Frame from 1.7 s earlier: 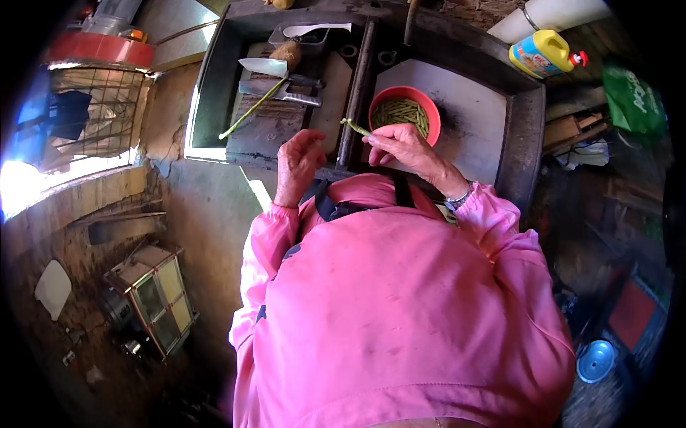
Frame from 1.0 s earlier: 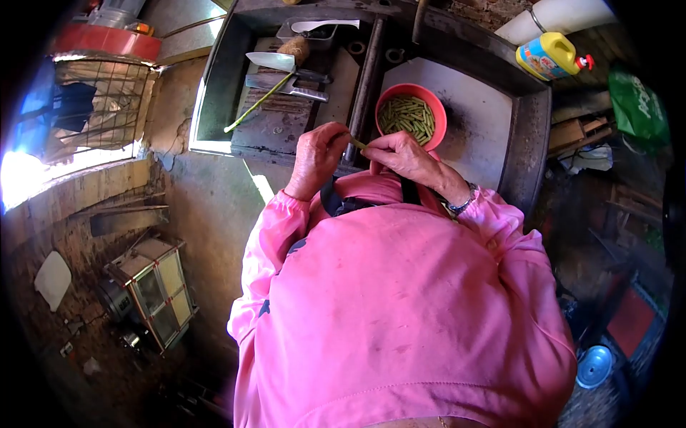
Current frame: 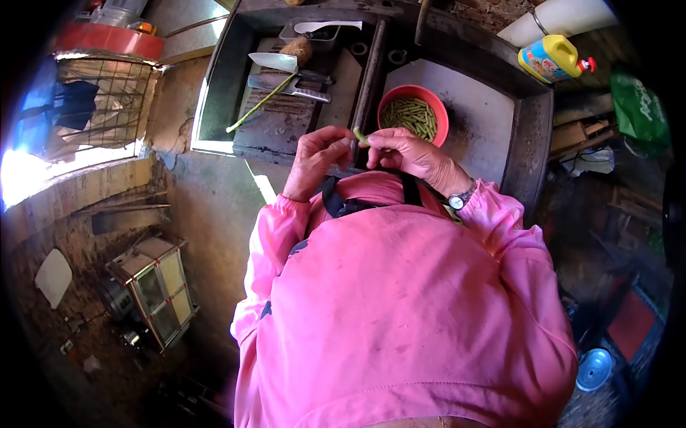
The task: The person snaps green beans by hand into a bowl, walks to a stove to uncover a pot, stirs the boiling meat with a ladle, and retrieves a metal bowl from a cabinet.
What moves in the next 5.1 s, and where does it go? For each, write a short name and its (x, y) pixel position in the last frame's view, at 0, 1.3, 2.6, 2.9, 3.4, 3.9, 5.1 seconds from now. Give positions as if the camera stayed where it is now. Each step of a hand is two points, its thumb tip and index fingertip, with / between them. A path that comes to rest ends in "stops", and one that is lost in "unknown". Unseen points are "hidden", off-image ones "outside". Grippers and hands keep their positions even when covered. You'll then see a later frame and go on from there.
long green bean: (262, 102) (262, 102) (231, 113) (172, 218) (212, 265) (212, 263) (227, 259)
left hand: (348, 139)/(354, 139) (268, 150)/(264, 147) (221, 145)/(218, 144) (150, 215)/(149, 207) (189, 261)/(189, 252) (194, 258)/(196, 250) (229, 265)/(219, 253)
right hand: (374, 136)/(364, 145) (424, 143)/(425, 141) (405, 135)/(405, 132) (394, 145)/(392, 140) (357, 152)/(355, 145) (335, 167)/(334, 164) (227, 259)/(237, 263)

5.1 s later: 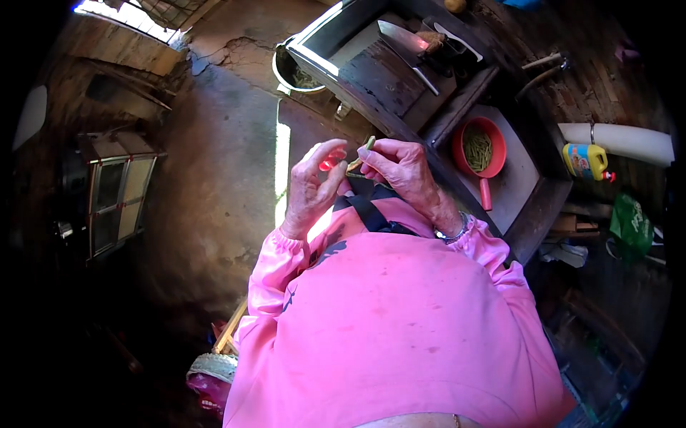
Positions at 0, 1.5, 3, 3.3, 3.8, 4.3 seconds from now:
long green bean: (362, 153) (475, 167) (519, 153) (528, 173) (513, 164) (491, 144)
left hand: (344, 164)/(345, 144) (457, 161)/(454, 168) (416, 127)/(419, 118) (448, 117)/(451, 111) (382, 126)/(383, 119) (461, 171)/(457, 149)
right hand: (365, 153)/(366, 165) (455, 171)/(454, 166) (546, 143)/(533, 142) (547, 160)/(534, 162) (537, 150)/(524, 151) (527, 134)/(513, 133)

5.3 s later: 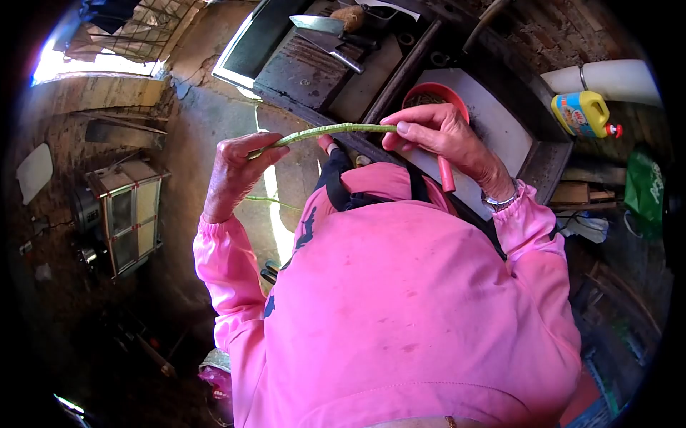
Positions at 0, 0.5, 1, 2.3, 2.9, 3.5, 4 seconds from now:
long green bean: (311, 132) (298, 126) (293, 142) (363, 130) (340, 129) (359, 128) (358, 127)
left hand: (283, 151)/(282, 141) (283, 137)/(282, 129) (281, 164)/(279, 165) (352, 148)/(346, 146) (331, 143)/(325, 144) (346, 143)/(341, 145) (354, 146)/(357, 133)
right hand: (402, 126)/(386, 124) (371, 166)/(368, 173) (457, 76)/(437, 73) (398, 112)/(389, 121) (459, 106)/(451, 112) (406, 121)/(400, 113) (372, 128)/(367, 130)

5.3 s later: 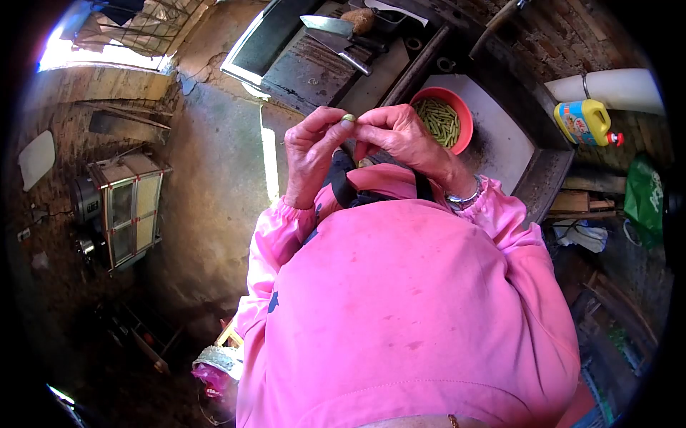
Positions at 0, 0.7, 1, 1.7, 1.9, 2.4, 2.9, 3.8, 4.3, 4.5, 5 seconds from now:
long green bean: (349, 119) (284, 111) (263, 106) (236, 98) (242, 104) (301, 94) (340, 109) (340, 143) (342, 146) (342, 146) (336, 146)
left hand: (348, 124)/(351, 120) (232, 78)/(251, 65) (168, 76)/(190, 50) (166, 62)/(194, 38) (192, 54)/(226, 36) (309, 107)/(311, 95) (325, 139)/(318, 139) (324, 161)/(320, 165) (324, 164)/(325, 166) (325, 162)/(329, 162) (329, 167)/(332, 159)
right hand: (356, 129)/(354, 143) (385, 150)/(386, 150) (380, 158)/(372, 146) (318, 138)/(310, 127) (300, 107)/(289, 81) (308, 136)/(309, 140) (378, 63)/(372, 57) (371, 123)/(366, 140) (437, 101)/(435, 101) (427, 113)/(426, 97) (359, 138)/(355, 140)

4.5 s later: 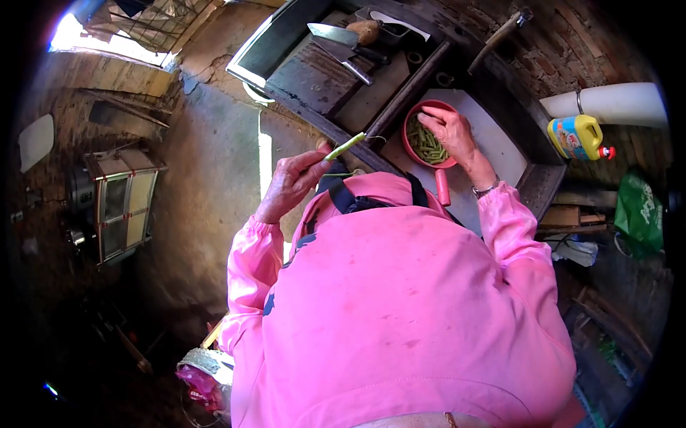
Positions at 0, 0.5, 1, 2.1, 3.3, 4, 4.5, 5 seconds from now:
long green bean: (343, 149) (337, 148) (330, 150) (287, 147) (309, 133) (290, 134) (290, 130) (307, 124)
left hand: (325, 163)/(329, 164) (329, 168)/(332, 162) (328, 142)/(336, 137) (257, 99)/(268, 97) (294, 154)/(295, 149) (272, 160)/(275, 153) (273, 153)/(279, 147) (291, 146)/(297, 141)
right hand: (425, 123)/(425, 107) (361, 141)/(356, 143) (336, 146)/(340, 153) (327, 149)/(326, 143) (336, 149)/(333, 150) (339, 155)/(339, 151) (332, 159)/(327, 157) (334, 147)/(326, 139)

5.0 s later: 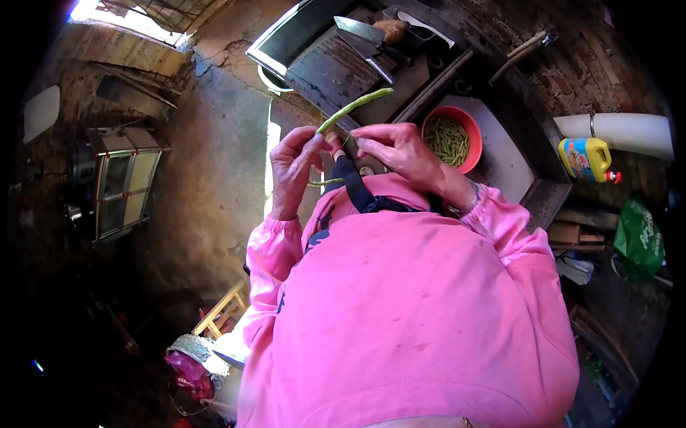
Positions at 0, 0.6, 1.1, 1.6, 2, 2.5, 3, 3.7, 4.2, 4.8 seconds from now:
long green bean: (337, 117) (334, 130) (336, 137) (373, 132) (379, 139) (359, 126) (426, 120) (423, 113) (386, 133) (398, 136)
left hand: (319, 138)/(324, 133) (310, 147)/(314, 141) (317, 144)/(318, 147) (351, 135)/(350, 136) (366, 137)/(364, 142) (348, 132)/(347, 133) (420, 121)/(417, 120) (386, 125)/(383, 128) (355, 136)/(352, 138) (372, 147)/(373, 154)
right hand: (364, 144)/(355, 135) (381, 130)/(378, 113) (441, 121)/(428, 130) (430, 130)/(430, 114) (395, 150)/(392, 159) (464, 127)/(468, 125) (432, 128)/(432, 124) (492, 108)/(481, 110) (452, 132)/(453, 129) (432, 133)/(419, 145)

